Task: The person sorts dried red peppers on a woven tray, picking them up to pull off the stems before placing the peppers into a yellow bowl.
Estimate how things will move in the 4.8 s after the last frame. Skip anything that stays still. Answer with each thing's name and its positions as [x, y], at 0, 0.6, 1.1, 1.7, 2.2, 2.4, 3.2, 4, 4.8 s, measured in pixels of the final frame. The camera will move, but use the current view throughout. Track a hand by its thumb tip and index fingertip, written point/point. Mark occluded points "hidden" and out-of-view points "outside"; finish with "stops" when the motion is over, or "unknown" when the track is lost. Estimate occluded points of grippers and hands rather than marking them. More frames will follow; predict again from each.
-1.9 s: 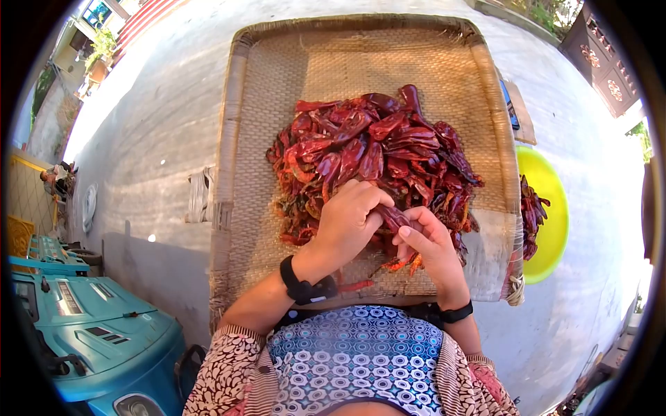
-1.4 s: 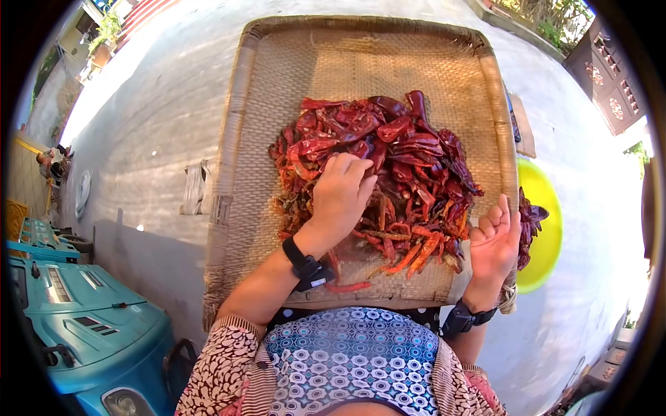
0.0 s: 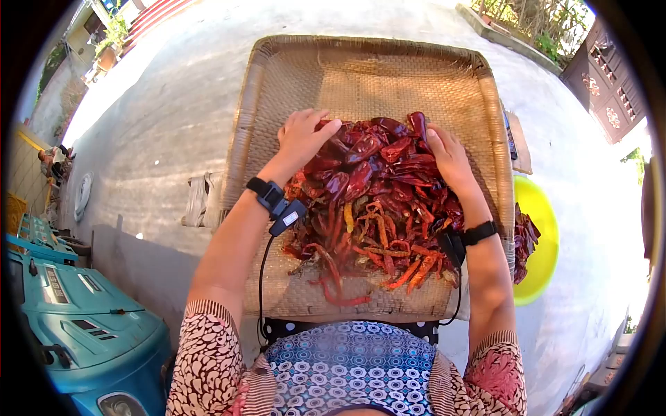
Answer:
bunch of dried red peppers: [373, 151] [375, 181] [373, 229] [394, 214] stops
slender red dried pepper: hidden hidden hidden [383, 223] [430, 219] [526, 211] hidden hidden hidden
broad dark red dried pepper: hidden hidden hidden hidden [362, 223] [359, 221] [380, 249] [386, 253] hidden
left hand: [337, 126]/[325, 114] [374, 150]/[369, 149] [349, 245]/[359, 225] [378, 247]/[364, 219] [351, 247]/[356, 210] [342, 237]/[342, 220] [347, 238]/[356, 233] [360, 245]/[366, 236] [366, 288]/[354, 278]
right hand: [430, 133]/[429, 129] [387, 146]/[380, 139] [399, 235]/[396, 220] [389, 245]/[395, 211] [457, 228]/[456, 219] [535, 233]/[526, 220] [412, 246]/[407, 240] [406, 256]/[403, 246] [510, 244]/[494, 229]

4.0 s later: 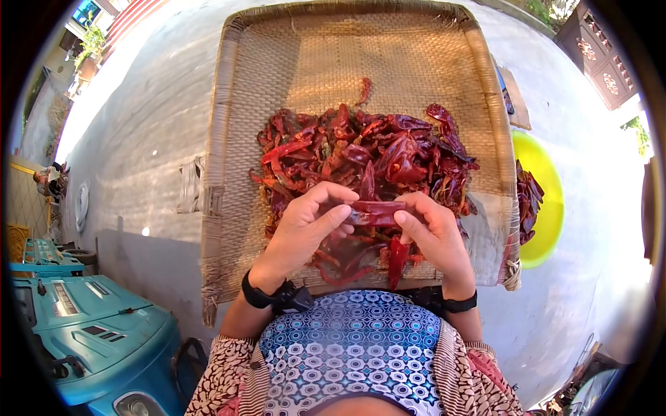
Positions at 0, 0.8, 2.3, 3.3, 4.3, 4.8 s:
pointed red dried pepper: [367, 183] [367, 183] [362, 205] hidden hidden hidden
glossy dark red dried pepper: hidden [325, 200] hidden [341, 213] hidden hidden
dark red dried pepper: hidden hidden hidden [350, 192] [360, 202] [386, 222]
left hand: [347, 207]/[353, 197] [360, 254]/[346, 244] [362, 218]/[350, 213] [326, 223]/[328, 206] [346, 208]/[352, 194] [377, 227]/[384, 197]
right hand: [399, 215]/[395, 205] [514, 199]/[495, 183] [375, 238]/[379, 228] [418, 219]/[411, 198] [514, 198]/[493, 187] [407, 217]/[401, 235]

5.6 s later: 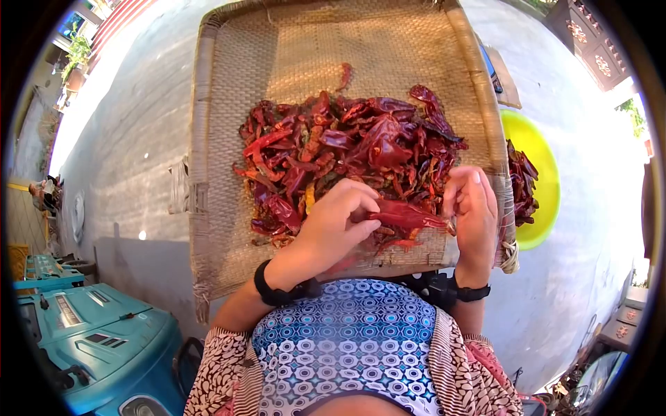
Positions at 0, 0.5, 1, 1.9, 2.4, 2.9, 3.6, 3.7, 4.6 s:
smooth bright red dried pepper: [404, 215] [379, 192] [395, 173] hidden hidden hidden hidden hidden hidden
wide glossy dried pepper: hidden hidden hidden [393, 153] [395, 153] [391, 185] hidden hidden hidden
flat red dried pepper: hidden hidden hidden hidden hidden [399, 153] [398, 139] [399, 140] [398, 162]
small shriveled pepper piece: hidden hidden hidden hidden hidden hidden [449, 223] [449, 223] [476, 194]
left hand: [373, 224]/[372, 213] [372, 216]/[363, 191] [366, 194]/[363, 186] [385, 209]/[383, 200] [380, 166]/[384, 139] [376, 186]/[374, 170] [382, 178]/[387, 152] [385, 177]/[386, 146] [377, 178]/[373, 174]
right hand: [467, 177]/[451, 173] [382, 216]/[384, 205] [416, 195]/[414, 190] [412, 211]/[408, 207] [524, 179]/[507, 164] [412, 187]/[404, 178] [472, 214]/[477, 205] [458, 231]/[466, 221] [486, 201]/[472, 199]

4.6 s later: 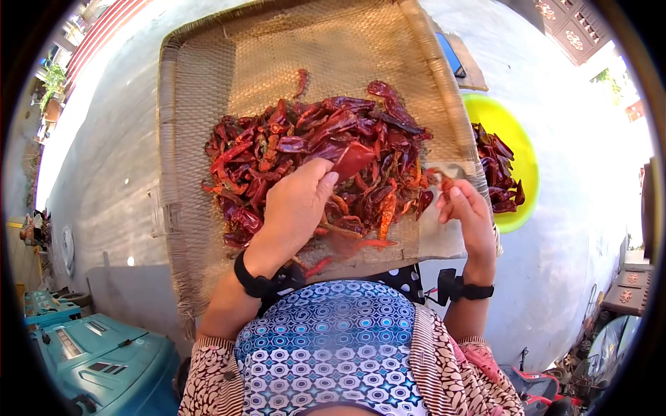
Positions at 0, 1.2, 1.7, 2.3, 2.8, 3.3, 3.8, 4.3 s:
small dark dried pepper: [424, 202] [422, 206] [385, 222] hidden hidden hidden hidden hidden
thin dark dried pepper: [401, 124] [401, 124] [401, 124] [409, 122] [421, 136] [345, 194] hidden hidden
left hand: [333, 178]/[330, 175] [358, 239]/[365, 224] [368, 238]/[369, 228] [320, 185]/[336, 177] [327, 192]/[339, 182] [326, 196]/[340, 205] [324, 191]/[339, 186] [326, 195]/[338, 179]
right hand: [454, 187]/[440, 187] [430, 210]/[435, 195] [389, 226]/[392, 218] [424, 147]/[425, 126] [418, 136]/[423, 132] [370, 203]/[371, 194] [430, 142]/[434, 129] [382, 166]/[380, 146]

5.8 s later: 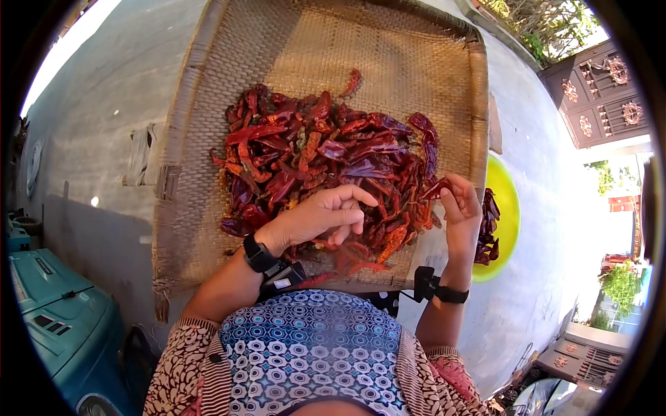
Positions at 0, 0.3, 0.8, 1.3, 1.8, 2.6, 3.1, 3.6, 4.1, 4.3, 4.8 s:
small red dried pepper: [435, 189] [377, 210] [495, 194] hidden hidden hidden hidden hidden hidden hidden hidden
wrinkled crimson dried pepper: [430, 156] [430, 156] [430, 156] [427, 152] [406, 191] [532, 208] hidden hidden hidden hidden hidden
short dark red dried pepper: hidden hidden hidden hidden [425, 177] [425, 177] [434, 176] [364, 226] [510, 181] hidden hidden
stubby crimson dried pepper: hidden hidden hidden hidden [415, 134] [415, 134] [415, 134] [415, 134] [415, 134] [415, 134] [435, 139]
left hand: [360, 211]/[374, 205] [362, 214]/[369, 210] [360, 217]/[367, 218] [360, 214]/[368, 217] [361, 213]/[369, 216] [361, 216]/[373, 214] [361, 217]/[372, 214] [361, 217]/[365, 218] [362, 220]/[373, 213] stops
right hand: [443, 190]/[449, 177] [382, 212]/[388, 200] [503, 199]/[512, 192] [431, 167]/[440, 162] [424, 219]/[428, 200] [492, 203]/[489, 192] [437, 187]/[442, 180] [371, 236]/[377, 229] [497, 194]/[488, 184] [440, 159]/[441, 153] [437, 148]/[435, 146]

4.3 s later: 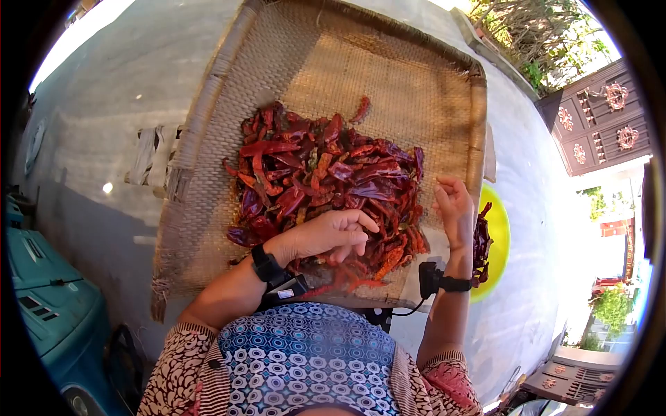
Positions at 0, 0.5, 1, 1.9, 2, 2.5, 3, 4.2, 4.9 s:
stubby crimson dried pepper: [418, 162] [435, 166] [378, 252] hidden hidden hidden hidden hidden hidden
tapered red dried pepper: hidden hidden hidden [389, 167] [388, 167] [370, 230] [494, 235] hidden hidden
left hand: [364, 237]/[374, 233] [364, 233]/[375, 231] [364, 232]/[368, 234] [365, 237]/[373, 239] [366, 237]/[374, 238] [362, 221]/[370, 234] [370, 237]/[380, 231] [360, 212]/[365, 201] [355, 264]/[360, 248]
right hand: [438, 185]/[439, 180] [436, 175]/[434, 173] [388, 254]/[386, 245] [402, 170]/[409, 162] [390, 172]/[400, 159] [383, 253]/[385, 241] [495, 251]/[501, 246] [417, 236]/[420, 233] [429, 247]/[425, 236]

